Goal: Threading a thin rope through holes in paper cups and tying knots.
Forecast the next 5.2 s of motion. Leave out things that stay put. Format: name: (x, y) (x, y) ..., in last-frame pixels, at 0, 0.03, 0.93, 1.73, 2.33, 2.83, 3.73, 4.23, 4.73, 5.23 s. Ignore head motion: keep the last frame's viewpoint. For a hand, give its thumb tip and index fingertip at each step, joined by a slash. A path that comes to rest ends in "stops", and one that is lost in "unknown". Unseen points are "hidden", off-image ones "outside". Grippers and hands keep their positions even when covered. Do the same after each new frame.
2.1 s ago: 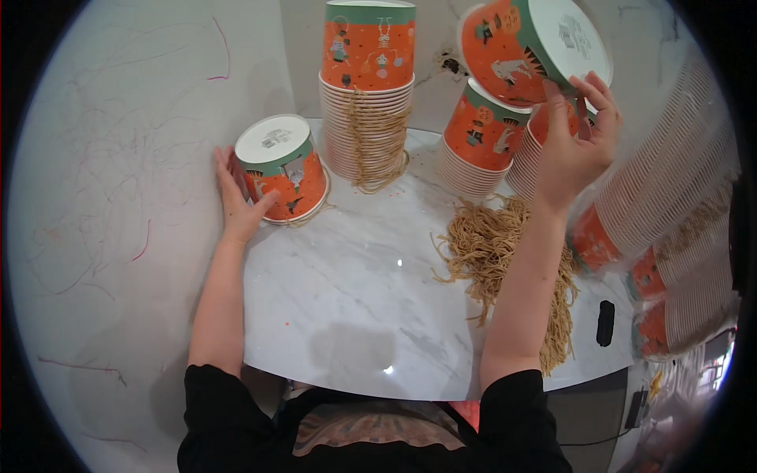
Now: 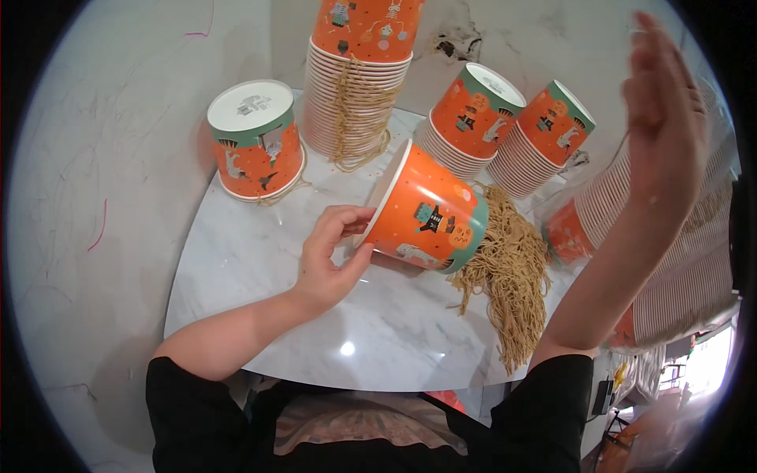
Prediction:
orange Halloween paper cup: (428, 213) (429, 213) (381, 216) (384, 240) (367, 201) (358, 195) (359, 200) (356, 254) (387, 256) (404, 286)
thin tan rope: hidden hidden (372, 233) (398, 212) (382, 235) (378, 242) (379, 248) (405, 216) (402, 219) (451, 197)
left hand: (366, 243)/(366, 208) (369, 242)/(370, 212) (361, 241)/(362, 222) (353, 267)/(371, 216) (359, 250)/(357, 183) (360, 244)/(371, 203) (351, 235)/(362, 225) (339, 251)/(337, 253) (381, 204)/(379, 198) (421, 192)/(454, 137)
right hand: (654, 69)/(633, 45) (610, 70)/(589, 49) (380, 229)/(379, 215) (392, 217)/(390, 210) (388, 221)/(393, 209) (391, 225)/(387, 213) (390, 234)/(380, 222) (439, 204)/(436, 197) (405, 229)/(404, 173) (461, 201)/(453, 186)

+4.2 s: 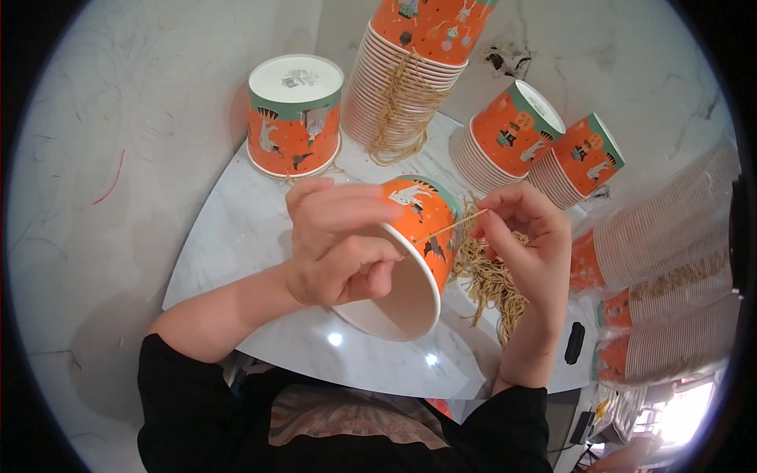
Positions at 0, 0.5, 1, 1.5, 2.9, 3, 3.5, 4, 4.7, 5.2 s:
orange Halloween paper cup: (400, 254) (436, 262) (449, 295) (447, 302) (456, 314) (459, 312) (456, 310) (456, 302) (454, 296) (464, 278)
thin tan rope: (455, 225) (458, 227) (509, 215) (497, 240) (490, 237) (492, 236) (489, 237) (501, 225) (505, 216) (516, 199)
left hand: (383, 248)/(384, 250) (441, 209)/(440, 202) (483, 205)/(520, 157) (477, 239)/(485, 222) (478, 250)/(474, 232) (487, 248)/(479, 233) (473, 237)/(488, 232) (502, 208)/(494, 206) (501, 207)/(500, 198) (510, 193)/(506, 185)
right hand: (487, 219)/(485, 211) (460, 239)/(465, 182) (517, 221)/(513, 205) (509, 250)/(502, 238) (506, 242)/(504, 237) (506, 241)/(504, 237) (509, 247)/(510, 229) (490, 252)/(505, 228) (512, 225)/(520, 212) (526, 196)/(525, 193)

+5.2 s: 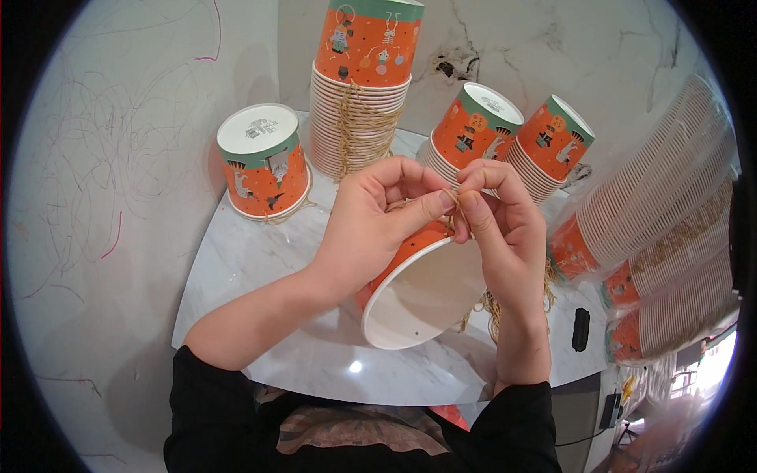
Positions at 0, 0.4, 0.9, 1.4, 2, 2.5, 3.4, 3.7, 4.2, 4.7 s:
orange Halloween paper cup: (416, 284) (417, 287) (415, 282) (427, 275) (427, 273) (429, 275) (427, 291) (423, 298) (402, 296) (400, 299)
thin tan rope: (454, 201) (449, 200) (442, 192) (452, 194) (447, 195) (446, 206) (448, 229) (445, 236) (434, 229) (378, 173)
left hand: (445, 197)/(443, 190) (441, 194)/(439, 188) (431, 185)/(427, 181) (432, 189)/(425, 185) (433, 184)/(438, 190) (437, 202)/(436, 207) (441, 206)/(437, 210) (442, 209)/(438, 210) (429, 193)/(415, 153) (344, 123)/(320, 111)
right hand: (464, 195)/(462, 193) (459, 197)/(460, 185) (446, 203)/(445, 187) (462, 192)/(454, 182) (457, 199)/(454, 182) (464, 196)/(467, 192) (456, 219)/(456, 212) (450, 229)/(453, 225) (435, 247)/(442, 239) (428, 261)/(435, 255)

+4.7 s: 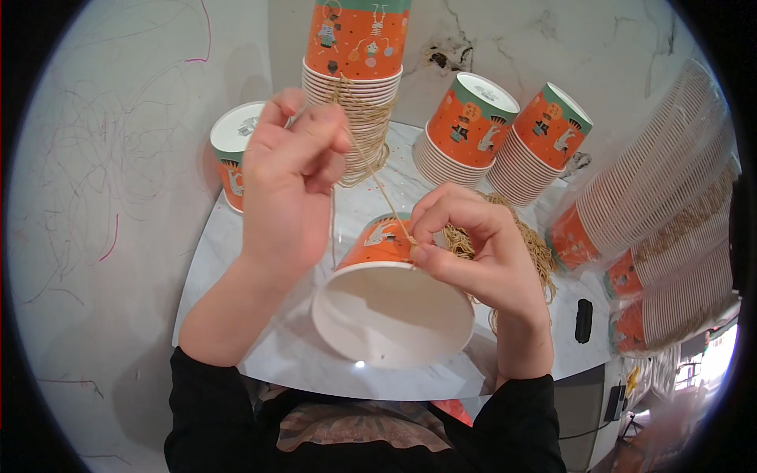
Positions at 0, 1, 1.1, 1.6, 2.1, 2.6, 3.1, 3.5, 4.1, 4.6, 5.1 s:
orange Halloween paper cup: (393, 293) (379, 297) (386, 296) (417, 220) (416, 235) (416, 235) (416, 228) (404, 273) (413, 290) stops
thin tan rope: (367, 166) (369, 164) (369, 158) (330, 150) (410, 187) (459, 204) (546, 175) (442, 216) (438, 217) (443, 219) (438, 224)
left hand: (330, 116)/(307, 106) (354, 112)/(333, 117) (347, 103)/(336, 107) (331, 95)/(370, 92) (353, 109)/(432, 133) (406, 189)/(425, 161) (373, 259)/(388, 247) (397, 246)/(414, 220) (406, 246)/(429, 214) (410, 245)/(431, 214) (413, 247)/(432, 217)
right hand: (422, 254)/(429, 248) (425, 259)/(428, 227) (427, 251)/(435, 227) (449, 176)/(456, 167) (417, 237)/(417, 224) (522, 187)/(520, 177) (586, 169)/(587, 152) (461, 222)/(464, 209) (454, 219)/(460, 208) (461, 222)/(467, 211) (452, 229)/(458, 219)

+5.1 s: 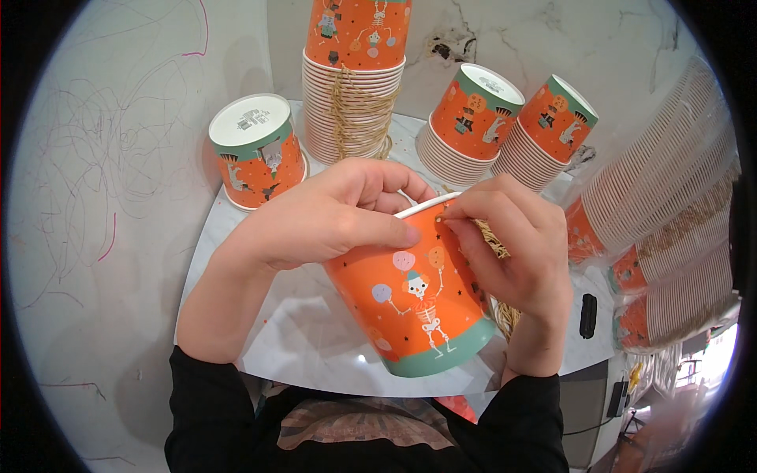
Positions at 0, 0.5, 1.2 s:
orange Halloween paper cup: (414, 284) (421, 254) (390, 257)
thin tan rope: (444, 218) (444, 209) (437, 185)
left hand: (417, 242)/(437, 210) (427, 193)/(439, 189) (410, 207)/(409, 198)

